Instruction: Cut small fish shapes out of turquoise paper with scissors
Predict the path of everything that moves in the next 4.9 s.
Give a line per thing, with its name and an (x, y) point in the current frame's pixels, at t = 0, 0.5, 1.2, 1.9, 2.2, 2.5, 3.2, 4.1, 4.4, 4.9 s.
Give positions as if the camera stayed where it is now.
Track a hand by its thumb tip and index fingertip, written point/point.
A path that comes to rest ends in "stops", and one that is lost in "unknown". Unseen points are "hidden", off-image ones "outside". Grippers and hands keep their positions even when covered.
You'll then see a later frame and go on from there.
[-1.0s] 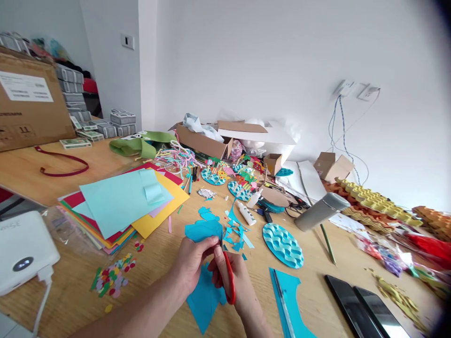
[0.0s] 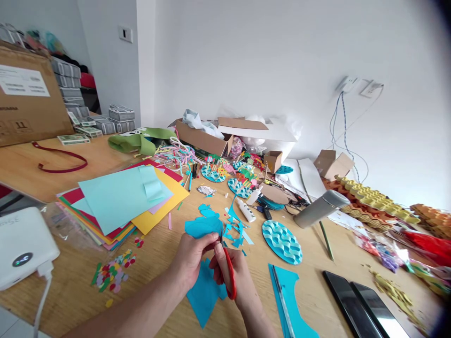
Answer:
right hand: (216, 242)/(211, 270) (216, 242)/(213, 271) (215, 243)/(215, 273) (215, 247)/(218, 277) (216, 247)/(218, 277) (215, 248)/(214, 275) (216, 247)/(218, 277) (216, 248)/(220, 278) (216, 249)/(218, 277) (215, 251)/(221, 280)

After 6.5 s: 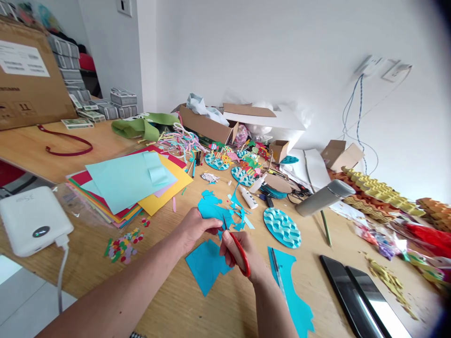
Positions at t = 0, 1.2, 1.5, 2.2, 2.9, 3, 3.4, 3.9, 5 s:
small turquoise paper piece: (215, 211) (216, 212) (218, 224) (217, 232) stops
left hand: (223, 222)/(220, 225) (218, 208)/(212, 206) (227, 219)/(223, 219) (229, 222)/(224, 223) (227, 222)/(223, 226) stops
right hand: (221, 232)/(221, 257) (230, 225)/(223, 252) (235, 224)/(225, 253) (230, 228)/(223, 258) (227, 231)/(222, 261) stops

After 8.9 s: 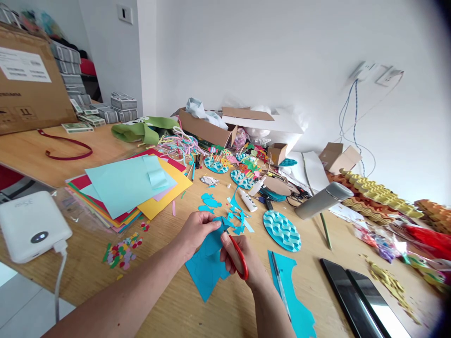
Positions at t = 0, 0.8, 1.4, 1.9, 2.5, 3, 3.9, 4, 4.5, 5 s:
left hand: (225, 222)/(221, 225) (226, 224)/(219, 227) (225, 228)/(221, 228) (224, 225)/(220, 227) (224, 229)/(221, 230) (226, 229)/(222, 231) (226, 230)/(221, 231) stops
right hand: (220, 233)/(222, 262) (221, 233)/(222, 263) (218, 236)/(222, 264) (219, 237)/(224, 264) (221, 236)/(222, 265) (224, 233)/(223, 267) (223, 236)/(223, 267) (223, 237)/(222, 267) (222, 237)/(224, 268) (221, 238)/(225, 270)

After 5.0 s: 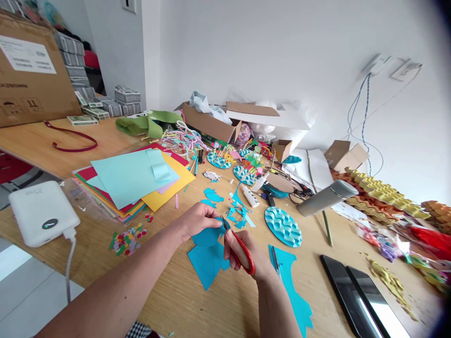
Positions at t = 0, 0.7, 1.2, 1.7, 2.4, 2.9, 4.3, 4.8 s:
red-handled scissors: (240, 244) (240, 245) (245, 240) (243, 237) (235, 237) (234, 238) (238, 242) (238, 243)
small turquoise paper piece: (211, 235) (209, 237) (220, 222) (221, 208) (216, 202) (215, 201) (220, 203) (221, 203)
left hand: (226, 225)/(222, 226) (226, 227)/(221, 229) (228, 231)/(224, 231) (216, 207)/(214, 211) (226, 213)/(221, 218) (226, 213)/(221, 220) (229, 219)/(222, 224) (228, 220)/(221, 223)
right hand: (223, 231)/(226, 261) (222, 234)/(229, 264) (232, 223)/(231, 255) (234, 215)/(228, 246) (225, 218)/(220, 247) (224, 220)/(218, 249) (231, 225)/(221, 253) (231, 227)/(222, 255)

